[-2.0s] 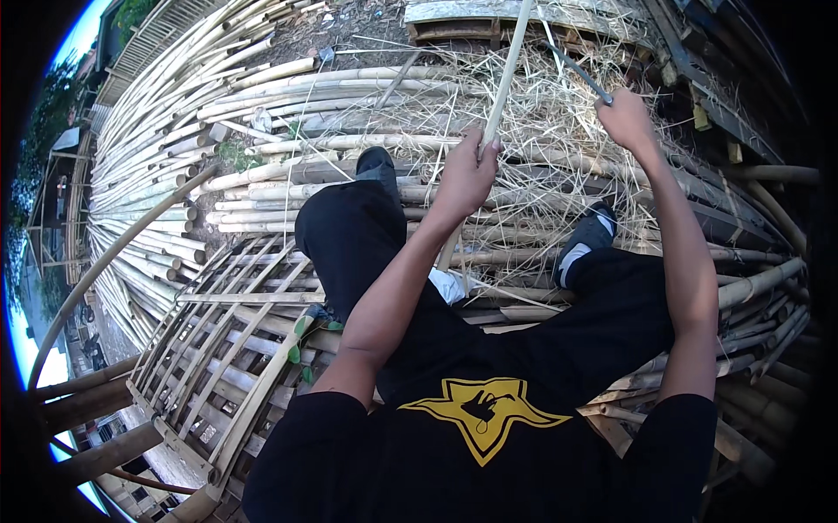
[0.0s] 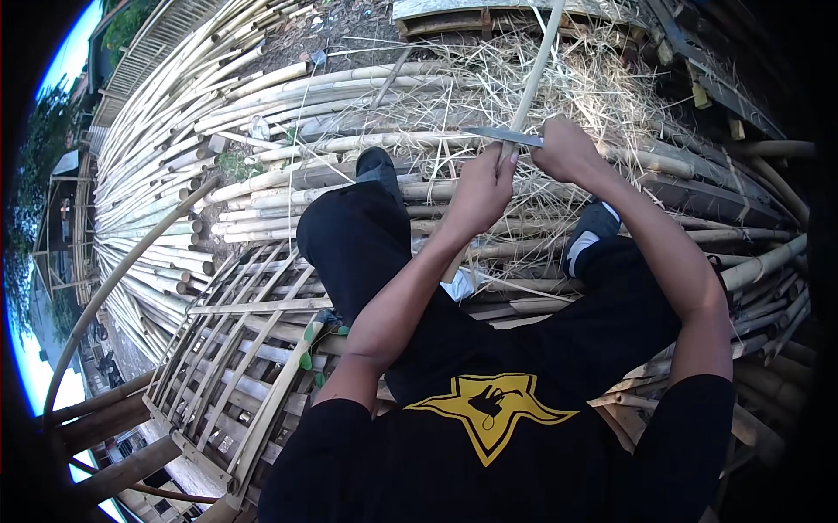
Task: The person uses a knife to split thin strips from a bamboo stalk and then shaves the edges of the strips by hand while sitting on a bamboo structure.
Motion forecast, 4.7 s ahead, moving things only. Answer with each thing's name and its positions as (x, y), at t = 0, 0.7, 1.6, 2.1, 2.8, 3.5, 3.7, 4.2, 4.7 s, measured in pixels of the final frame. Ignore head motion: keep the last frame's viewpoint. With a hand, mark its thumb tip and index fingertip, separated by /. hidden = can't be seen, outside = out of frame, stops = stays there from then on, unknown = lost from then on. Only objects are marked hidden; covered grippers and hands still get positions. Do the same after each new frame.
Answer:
flat pale bamboo strip: (511, 141) (491, 146) (499, 162) (511, 154) (492, 163) (512, 156) (505, 146) (520, 165) (509, 147)
knife with black handle: (521, 139) (598, 81) (639, 76) (573, 78) (683, 76) (586, 70) (535, 125) (600, 76) (528, 141)
left hand: (514, 157)/(504, 163) (498, 156)/(489, 167) (500, 179)/(493, 191) (521, 148)/(528, 160) (498, 161)/(498, 171) (525, 162)/(524, 177) (518, 156)/(511, 168) (518, 198)/(508, 195) (514, 155)/(510, 161)
right hand: (539, 149)/(551, 151) (607, 101)/(618, 110) (618, 62)/(627, 91) (550, 86)/(567, 112) (676, 87)/(684, 100) (566, 73)/(584, 101) (546, 131)/(568, 145) (604, 107)/(611, 112) (549, 155)/(561, 156)

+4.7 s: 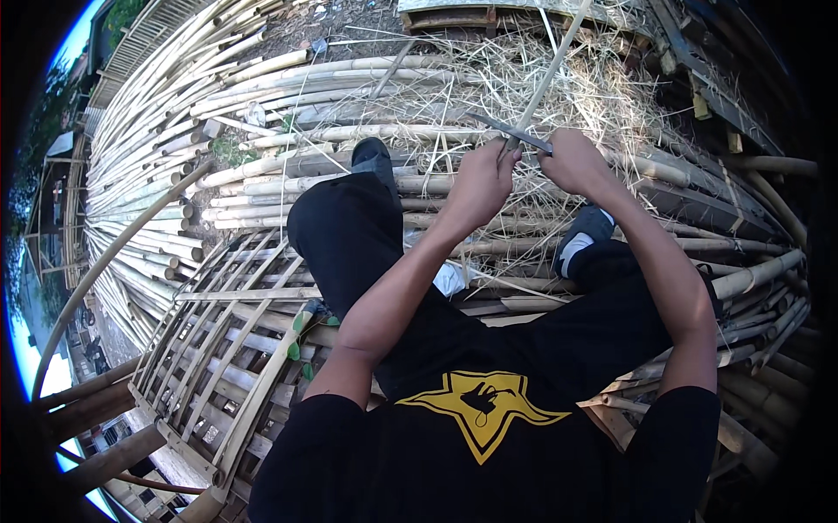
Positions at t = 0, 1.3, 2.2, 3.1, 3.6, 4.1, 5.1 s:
knife with black handle: (528, 139) (554, 115) (538, 111) (531, 119) (525, 133) (585, 83) (538, 100)
left hand: (515, 152)/(509, 158) (522, 168)/(514, 184) (507, 165)/(498, 180) (511, 152)/(511, 157) (502, 155)/(497, 153) (495, 166)/(488, 162) (511, 143)/(520, 148)
right hand: (549, 154)/(560, 155) (576, 131)/(585, 134) (578, 123)/(589, 125) (565, 125)/(575, 125) (549, 146)/(562, 148) (597, 107)/(606, 109) (544, 121)/(555, 130)

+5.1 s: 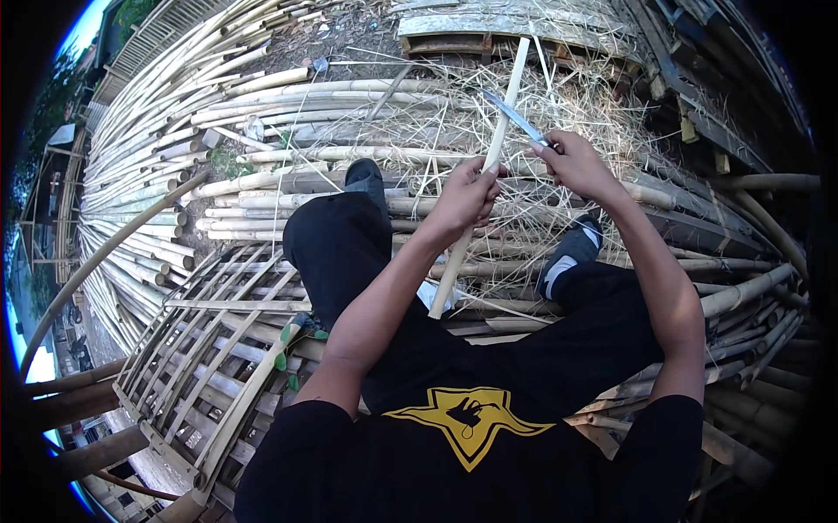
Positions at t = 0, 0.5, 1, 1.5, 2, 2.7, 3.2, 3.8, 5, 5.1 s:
flat pale bamboo strip: (488, 170) (494, 169) (484, 182) (471, 148) (425, 123) (450, 181) (500, 194) (508, 184) (461, 238) (460, 231)
knife with black handle: (526, 126) (508, 165) (629, 102) (520, 150) (530, 147) (559, 135) (595, 93) (595, 91) (543, 136) (622, 130)
left hand: (498, 166)/(507, 172) (503, 170)/(508, 179) (499, 180)/(505, 194) (470, 134)/(483, 134) (447, 133)/(433, 133) (492, 186)/(475, 169) (536, 187)/(532, 179) (522, 172)/(529, 188) (491, 185)/(493, 200) (485, 192)/(487, 207)
right hand: (531, 146)/(542, 154) (529, 176)/(542, 181) (629, 115)/(635, 134) (511, 167)/(526, 185) (531, 175)/(546, 184) (564, 149)/(589, 151) (601, 109)/(622, 114) (599, 97)/(597, 111) (565, 148)/(574, 162) (618, 131)/(625, 149)

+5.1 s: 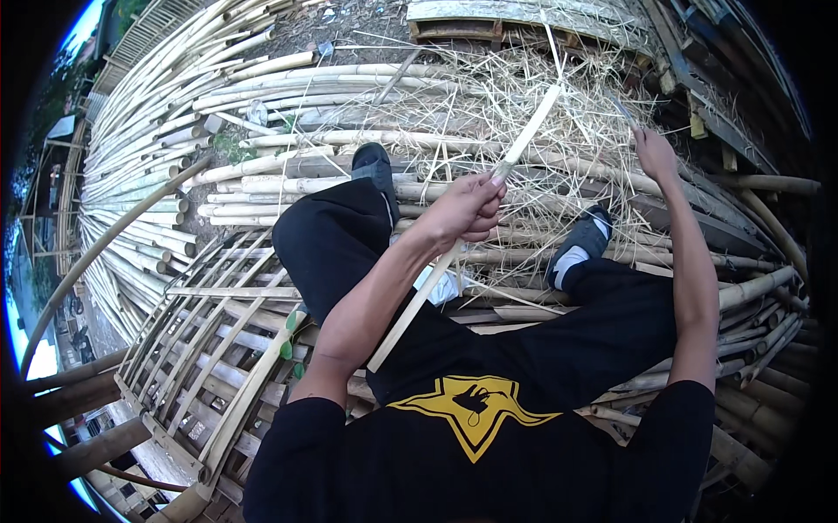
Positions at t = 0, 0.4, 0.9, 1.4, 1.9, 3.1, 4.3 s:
knife with black handle: (631, 122) (521, 148) (532, 149) (546, 118) (517, 158) (519, 155) (542, 121)
left hand: (497, 180)/(499, 195) (497, 159)/(501, 176) (508, 169)/(509, 186) (503, 163)/(507, 182) (503, 175)/(493, 188) (509, 173)/(501, 195) (499, 160)/(498, 181)
right hand: (628, 123)/(634, 141) (544, 157)/(560, 171) (562, 147)/(575, 155) (566, 132)/(580, 151) (536, 166)/(553, 175) (527, 175)/(548, 181) (560, 138)/(571, 144)

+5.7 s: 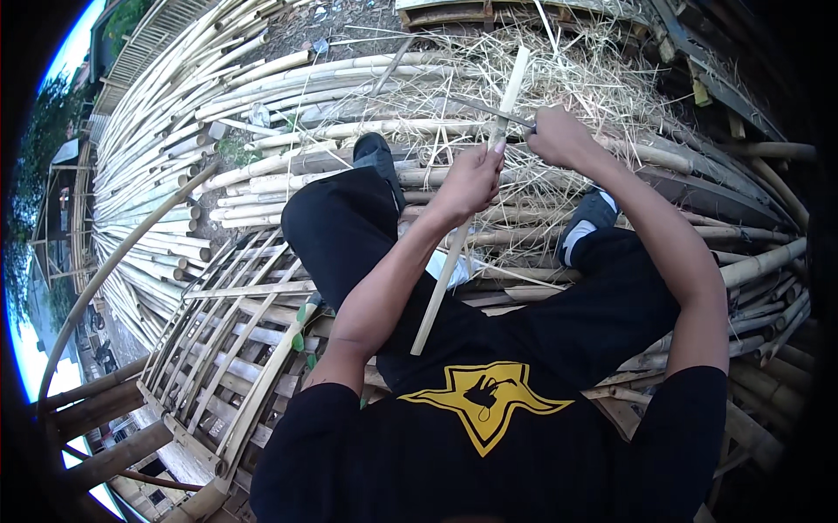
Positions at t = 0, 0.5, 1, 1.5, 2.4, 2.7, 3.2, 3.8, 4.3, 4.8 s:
flat pale bamboo strip: (475, 194) (463, 196) (476, 207) (476, 188) (496, 187) (485, 173) (491, 175) (489, 177) (490, 182) (494, 173)
knife with black handle: (508, 116) (664, 77) (520, 107) (521, 110) (544, 93) (515, 112) (520, 114) (511, 126) (518, 128) (523, 111)
left hand: (503, 147)/(502, 169) (484, 145)/(484, 169) (497, 146)/(497, 171) (498, 127)/(500, 151) (514, 145)/(526, 154) (500, 134)/(509, 151) (519, 147)/(531, 144) (509, 141)/(519, 155) (508, 146)/(510, 161) (512, 137)/(515, 152)
right hand: (535, 137)/(548, 134) (655, 93)/(665, 100) (553, 121)/(563, 121) (544, 126)/(557, 131) (516, 115)/(524, 124) (516, 127)/(539, 142) (538, 133)/(548, 140) (535, 143)/(548, 141) (540, 141)/(549, 138) (545, 100)/(555, 105)

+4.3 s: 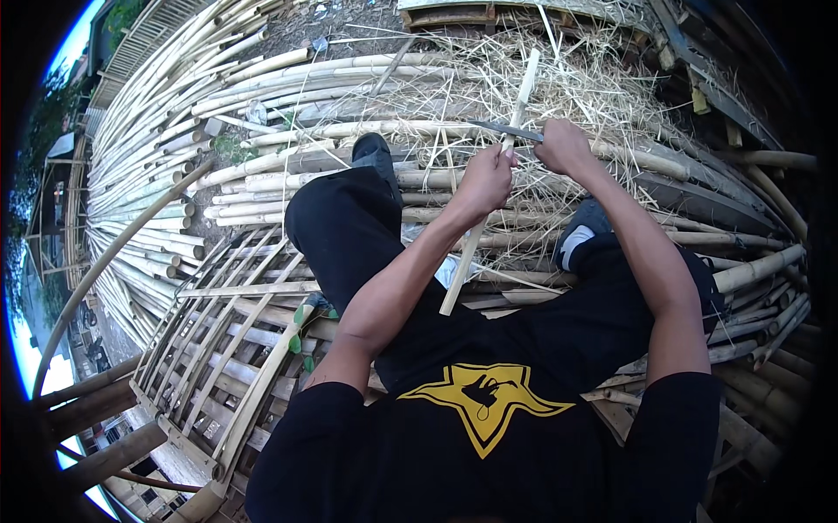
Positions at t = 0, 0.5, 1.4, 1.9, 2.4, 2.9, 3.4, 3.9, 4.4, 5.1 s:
flat pale bamboo strip: (492, 186) (497, 177) (484, 153) (498, 138) (492, 154) (497, 165) (413, 96) (458, 121) (435, 125) (430, 139)
knife with black handle: (521, 132) (527, 115) (544, 12) (528, 90) (521, 97) (528, 97) (520, 122) (497, 173) (492, 186) (490, 179)
left hand: (512, 150)/(514, 165) (517, 141)/(519, 157) (490, 91)/(506, 107) (505, 104)/(514, 116) (503, 112)/(507, 126) (510, 125)/(512, 137) (438, 80)/(477, 89) (475, 111)/(467, 129) (426, 80)/(435, 95) (406, 98)/(435, 128)
right hand: (543, 145)/(551, 143) (549, 105)/(559, 110) (534, 15)/(561, 36) (534, 102)/(559, 112) (540, 106)/(551, 104) (548, 98)/(556, 96) (522, 136)/(533, 136) (496, 186)/(506, 188) (494, 194)/(503, 192) (488, 188)/(493, 200)

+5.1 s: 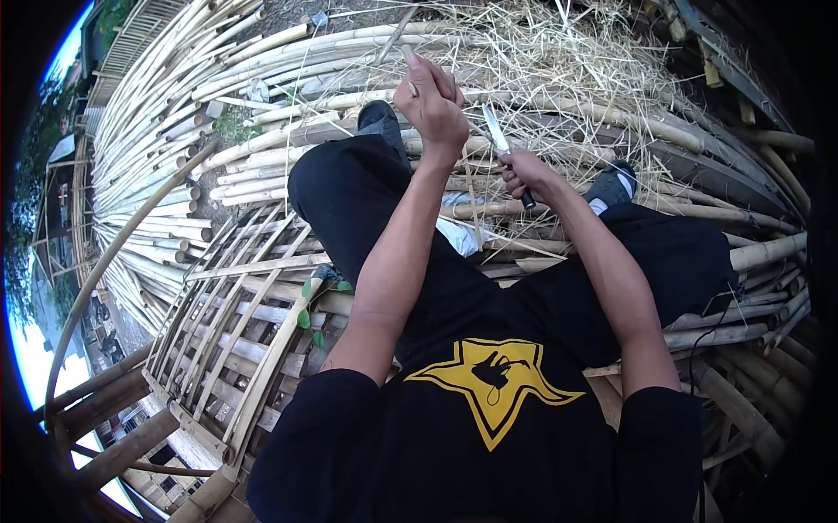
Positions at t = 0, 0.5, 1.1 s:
flat pale bamboo strip: (437, 99) (444, 104) (422, 108)
knife with black handle: (501, 145) (492, 160) (497, 157)
left hand: (410, 58)/(442, 88) (413, 64)/(443, 94) (393, 63)/(427, 97)

